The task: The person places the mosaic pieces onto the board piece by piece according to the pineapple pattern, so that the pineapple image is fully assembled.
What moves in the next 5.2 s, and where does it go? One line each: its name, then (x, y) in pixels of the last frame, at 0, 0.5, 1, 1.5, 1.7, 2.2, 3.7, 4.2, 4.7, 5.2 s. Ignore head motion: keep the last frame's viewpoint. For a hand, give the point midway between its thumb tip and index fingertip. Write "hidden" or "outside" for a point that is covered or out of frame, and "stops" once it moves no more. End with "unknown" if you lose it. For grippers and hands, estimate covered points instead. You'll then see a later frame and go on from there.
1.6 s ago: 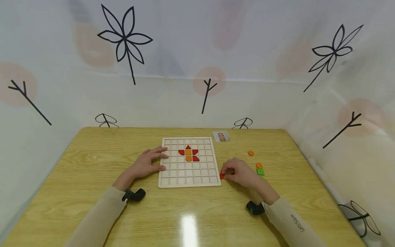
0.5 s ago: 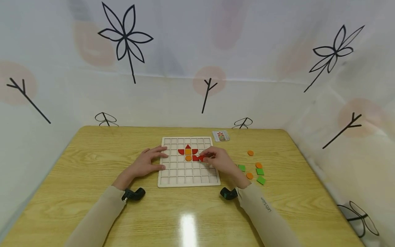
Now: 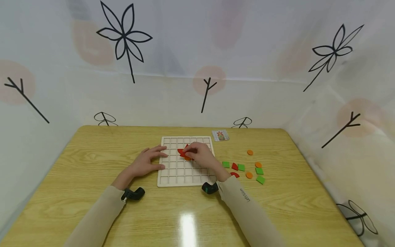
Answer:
right hand: (190, 154) (185, 156) (186, 157) (185, 157) (185, 157) (187, 153) (268, 167) (266, 169) stops

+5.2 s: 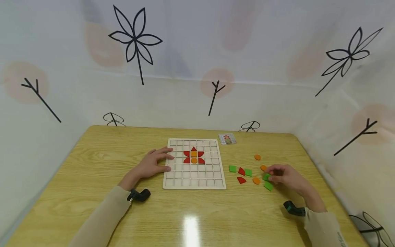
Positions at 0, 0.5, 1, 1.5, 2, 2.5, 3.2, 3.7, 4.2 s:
green square mosaic piece: (267, 177) (237, 171) (203, 166) (194, 167) stops
right hand: (272, 175) (243, 169) (209, 165) (200, 166) (200, 166) (203, 162) (253, 154) (267, 165) (268, 167)

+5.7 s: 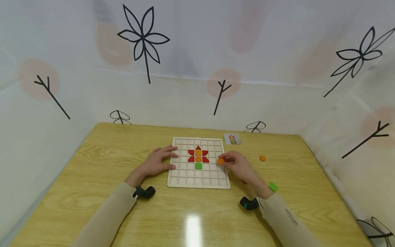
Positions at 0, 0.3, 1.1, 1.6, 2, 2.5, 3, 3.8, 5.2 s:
orange round mosaic piece: (221, 161) (210, 164) (208, 166) stops
orange round mosaic piece: (262, 158) (262, 158) (262, 158) (262, 158) (262, 158) (262, 158) (263, 158) (263, 159) (200, 162)
right hand: (226, 162) (215, 165) (213, 167) (211, 168) (215, 166) (253, 155) (271, 155) (268, 159) (205, 162)

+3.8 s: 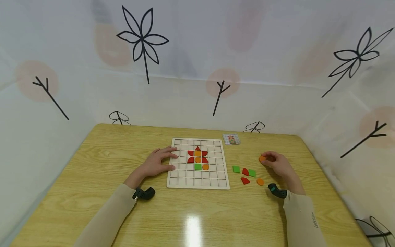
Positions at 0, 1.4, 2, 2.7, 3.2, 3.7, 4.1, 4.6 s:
orange round mosaic piece: (262, 159) (199, 162) (192, 166) stops
right hand: (267, 159) (204, 163) (196, 166) (195, 166) (197, 163) (223, 157) (260, 162) (265, 178)

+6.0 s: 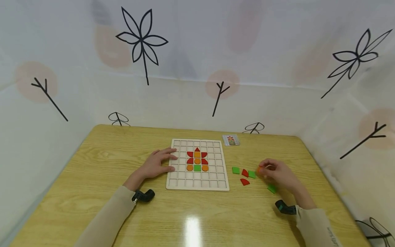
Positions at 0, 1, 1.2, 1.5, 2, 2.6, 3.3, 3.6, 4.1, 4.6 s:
orange round mosaic piece: (261, 171) (207, 173) (204, 174) (202, 174) (199, 175) stops
green square mosaic piece: (252, 174) (252, 174) (252, 174) (252, 174) (252, 174) (252, 174) (252, 174) (252, 174) (253, 171) (245, 166)
right hand: (265, 170) (212, 174) (208, 174) (207, 173) (202, 175) (216, 168) (258, 170) (256, 173) (258, 172) (252, 168)

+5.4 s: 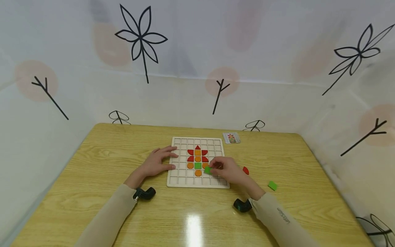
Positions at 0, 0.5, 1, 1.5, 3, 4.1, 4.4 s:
green square mosaic piece: (237, 167) (237, 167) (237, 167) (237, 167) (236, 168) (235, 164) (225, 165)
right hand: (216, 171) (212, 171) (212, 172) (213, 172) (241, 167) (242, 163) (233, 164)

